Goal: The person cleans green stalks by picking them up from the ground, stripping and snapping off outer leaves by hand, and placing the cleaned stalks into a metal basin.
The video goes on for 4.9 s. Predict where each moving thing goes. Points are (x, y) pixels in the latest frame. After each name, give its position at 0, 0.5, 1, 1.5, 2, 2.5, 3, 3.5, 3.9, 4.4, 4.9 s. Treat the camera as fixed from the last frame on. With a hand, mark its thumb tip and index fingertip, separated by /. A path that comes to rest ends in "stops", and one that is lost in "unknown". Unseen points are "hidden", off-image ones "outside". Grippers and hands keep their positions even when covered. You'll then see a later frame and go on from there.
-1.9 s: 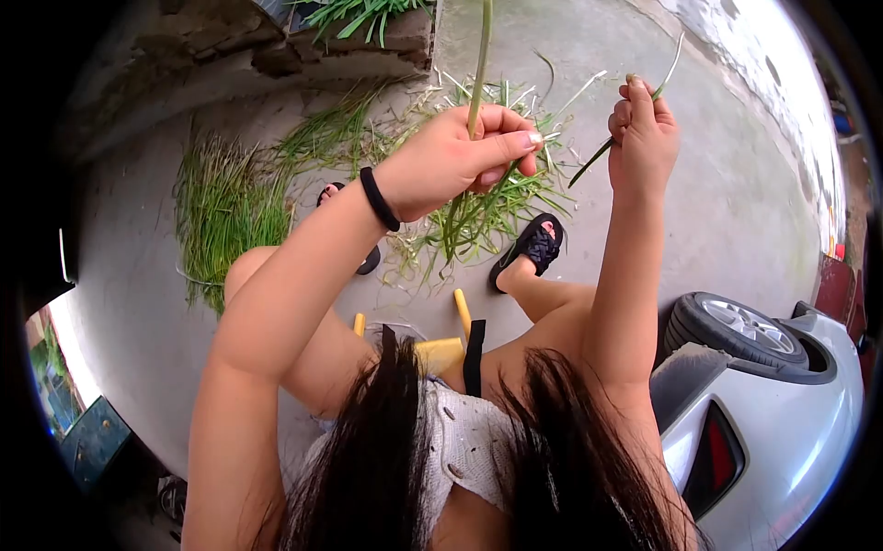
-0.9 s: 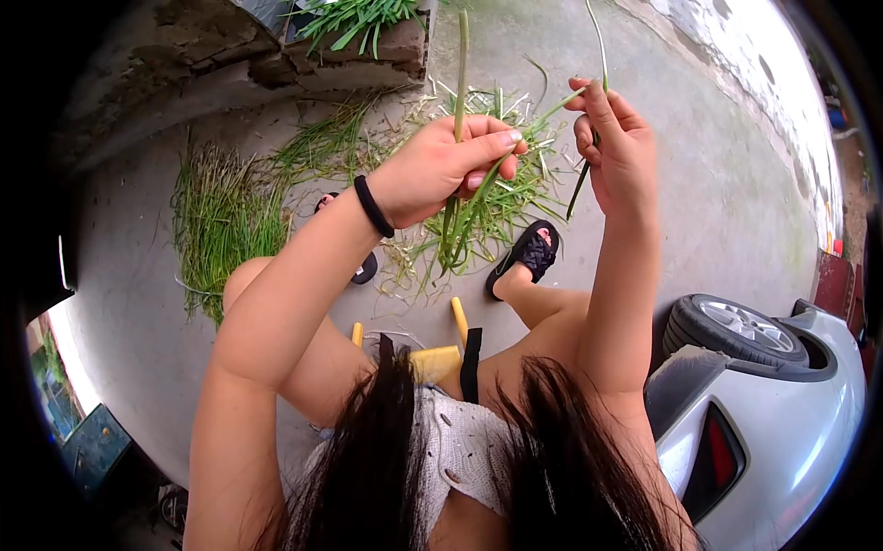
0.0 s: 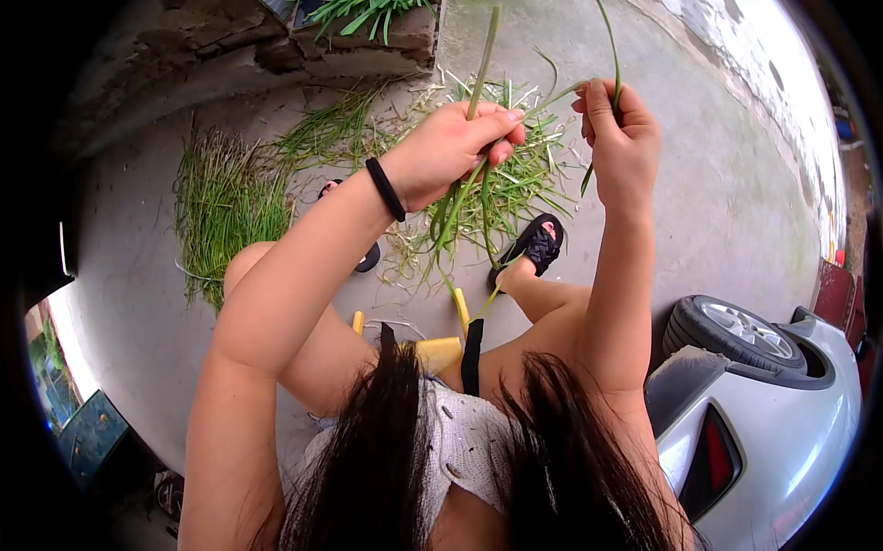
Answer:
thick green stalk: (470, 124) (468, 115) (474, 129) (436, 87) (414, 81) (407, 85) (481, 136) (478, 140) (509, 122) (523, 119) (515, 121)
thin green stalk: (615, 103) (561, 119) (660, 120) (552, 120) (537, 141) (570, 115) (548, 115) (541, 123) (557, 119) (574, 117) (560, 118)
slender leafy green stalk: (497, 141) (511, 121) (511, 148) (484, 89) (483, 77) (458, 54) (537, 132) (536, 124) (553, 122) (571, 121) (557, 121)
left hand: (517, 114)/(521, 143) (519, 114)/(529, 130) (523, 127)/(534, 142) (478, 68)/(494, 84) (459, 45)/(472, 50) (445, 39)/(461, 44) (523, 128)/(539, 146) (495, 83)/(518, 102) (513, 105)/(506, 107) (484, 86)/(491, 99) (514, 107)/(511, 99)
right hand: (596, 83)/(584, 89) (550, 91)/(544, 82) (660, 85)/(650, 91) (535, 97)/(510, 94) (521, 128)/(492, 123) (544, 114)/(527, 107) (544, 83)/(528, 98) (495, 138)/(500, 136) (510, 125)/(511, 122) (531, 122)/(527, 118) (521, 123)/(513, 122)

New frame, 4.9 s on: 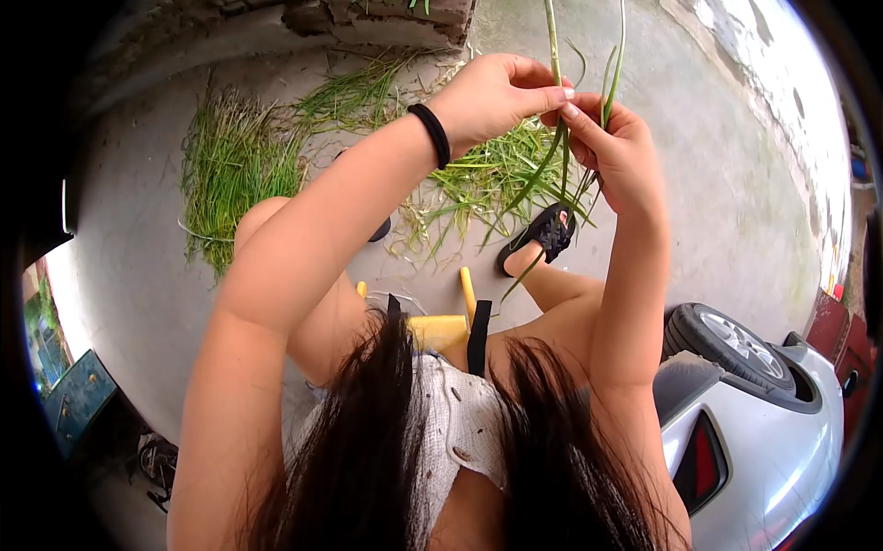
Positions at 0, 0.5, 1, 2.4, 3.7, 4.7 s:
thick green stalk: (563, 103) (565, 107) (562, 110) (558, 134) (453, 56) (480, 56)
thin green stalk: (607, 107) (619, 109) (611, 109) (694, 108) (575, 111) (564, 97)
slender leafy green stalk: (604, 110) (616, 111) (608, 111) (691, 110) (572, 114) (562, 100)
left hand: (565, 90)/(559, 82) (568, 120)/(563, 117) (562, 125)/(560, 124) (559, 132)/(576, 128) outside (482, 25)/(495, 29)
right hand: (570, 107)/(560, 105) (575, 106)/(577, 100) (576, 111)/(573, 107) (683, 94)/(681, 96) (557, 92)/(527, 96) (546, 82)/(527, 92)

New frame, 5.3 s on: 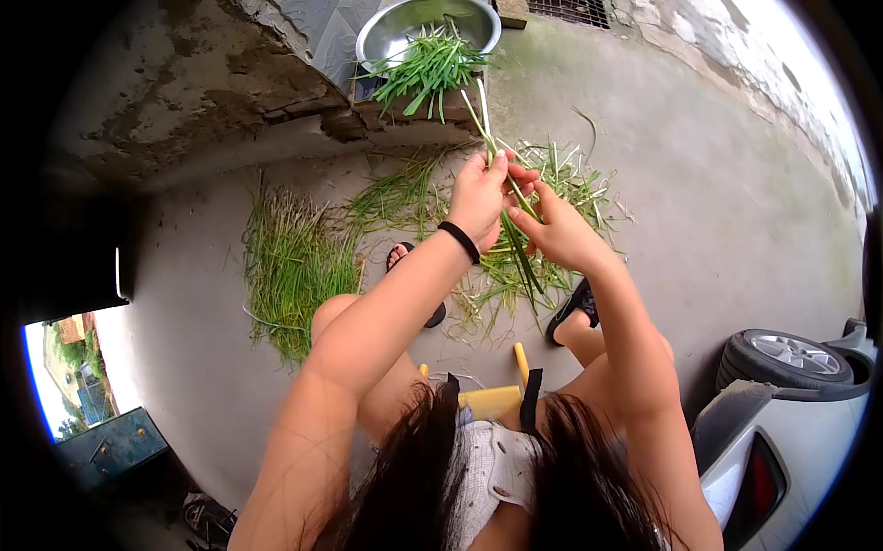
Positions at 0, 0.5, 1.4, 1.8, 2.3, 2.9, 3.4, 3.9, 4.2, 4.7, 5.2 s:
thick green stalk: (499, 172) (408, 69) hidden hidden hidden hidden hidden hidden hidden hidden hidden
thin green stalk: (502, 176) (411, 69) hidden hidden hidden hidden hidden hidden hidden hidden hidden
slender leafy green stalk: (502, 176) (411, 69) hidden hidden hidden hidden hidden hidden hidden hidden hidden
long green stalk with leaves: hidden hidden (400, 188) (403, 198) (531, 170) (563, 175) (538, 166) (550, 162) (546, 159) (486, 139) (564, 156)
left hand: (501, 153)/(510, 156) (397, 15)/(411, 35) (398, 183)/(396, 175) (404, 202)/(398, 199) (503, 179)/(508, 182) (561, 173)/(566, 180) (537, 167)/(539, 168) (541, 162)/(544, 170) (545, 155)/(550, 163) (490, 111)/(504, 123) (558, 154)/(566, 164)
right hand: (515, 208)/(525, 191) (560, 187)/(574, 170) (498, 215)/(501, 190) (495, 219)/(499, 195) (548, 154)/(540, 158) (573, 147)/(569, 165) (544, 160)/(542, 164) (570, 160)/(563, 171) (612, 142)/(601, 149) (652, 142)/(643, 141) (576, 148)/(575, 151)

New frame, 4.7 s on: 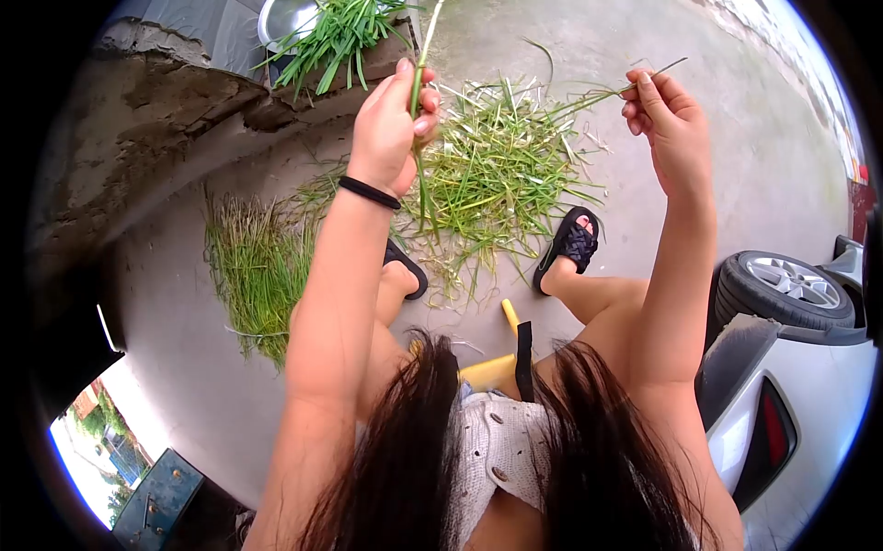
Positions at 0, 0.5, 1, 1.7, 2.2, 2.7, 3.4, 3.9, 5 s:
long green stalk with leaves: (415, 103) (524, 108) (516, 105) (530, 118) (531, 119) (520, 116) (517, 126) (463, 92) (528, 129)
left hand: (412, 67)/(436, 78) (516, 108)/(529, 119) (510, 107)/(513, 110) (520, 125)/(519, 117) (518, 127)/(523, 116) (512, 124)/(507, 105) (506, 109)/(517, 98) (460, 77)/(477, 79) (520, 122)/(528, 106)
right hand: (642, 79)/(627, 77) (540, 97)/(539, 99) (696, 73)/(680, 75) (534, 112)/(536, 113) (540, 114)/(532, 122) (537, 118)/(539, 123) (527, 135)/(526, 139) (544, 174)/(548, 177) (539, 110)/(544, 114)

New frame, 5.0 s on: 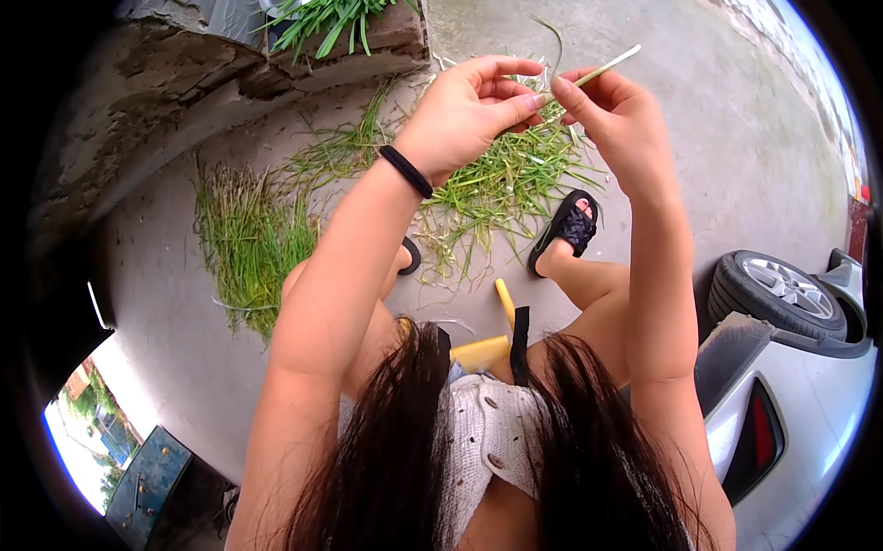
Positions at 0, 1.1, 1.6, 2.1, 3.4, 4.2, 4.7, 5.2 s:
long green stalk with leaves: (544, 102) (543, 93) (539, 88) (555, 104) (549, 99) (458, 115) (494, 67) (510, 71)
left hand: (538, 93)/(545, 78) (540, 85)/(551, 112) (535, 78)/(550, 103) (546, 96)/(556, 127) (550, 95)/(547, 103) (543, 118)/(544, 110) (581, 63)/(583, 57) (596, 58)/(600, 57)
right hand: (558, 82)/(561, 88) (564, 73)/(557, 79) (581, 62)/(575, 67) (717, 57)/(701, 56) (604, 67)/(602, 60) (604, 100)/(594, 82) (608, 95)/(610, 78) (622, 90)/(626, 77)

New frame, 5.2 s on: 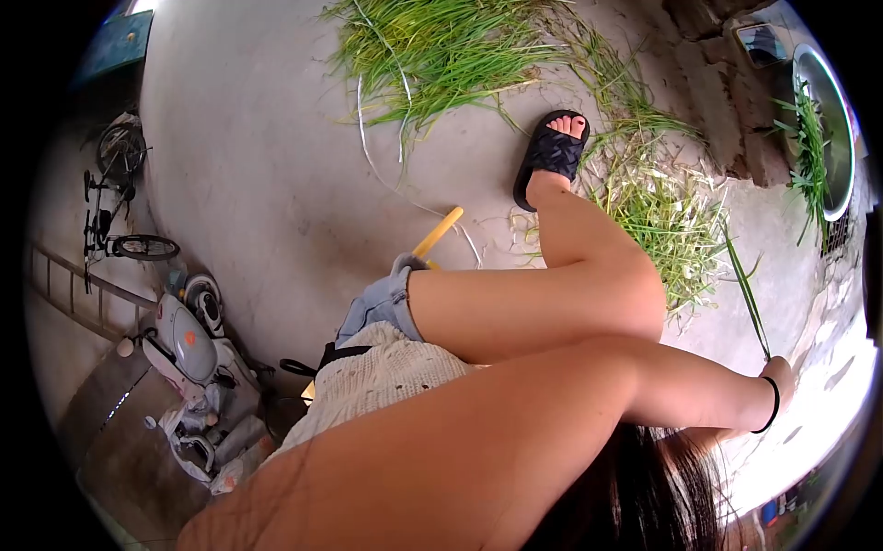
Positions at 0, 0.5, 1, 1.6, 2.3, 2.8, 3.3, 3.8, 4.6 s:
long green stalk with leaves: (759, 331) (763, 341) (758, 366) (765, 395) (786, 353) (800, 332) (837, 172) hidden hidden
left hand: (767, 405)/(767, 401) (780, 392)/(783, 383) (812, 317)/(805, 332) (787, 370)/(776, 372) (816, 321)/(809, 329) (827, 295)/(824, 297) unknown
right hand: (745, 401)/(751, 398) (756, 399)/(757, 395) (752, 375)/(728, 383) (762, 399)/(742, 391) (743, 405)/(744, 388) (732, 404)/(733, 396) (718, 368)/(733, 351) (680, 367)/(689, 360) (683, 348)/(691, 332)

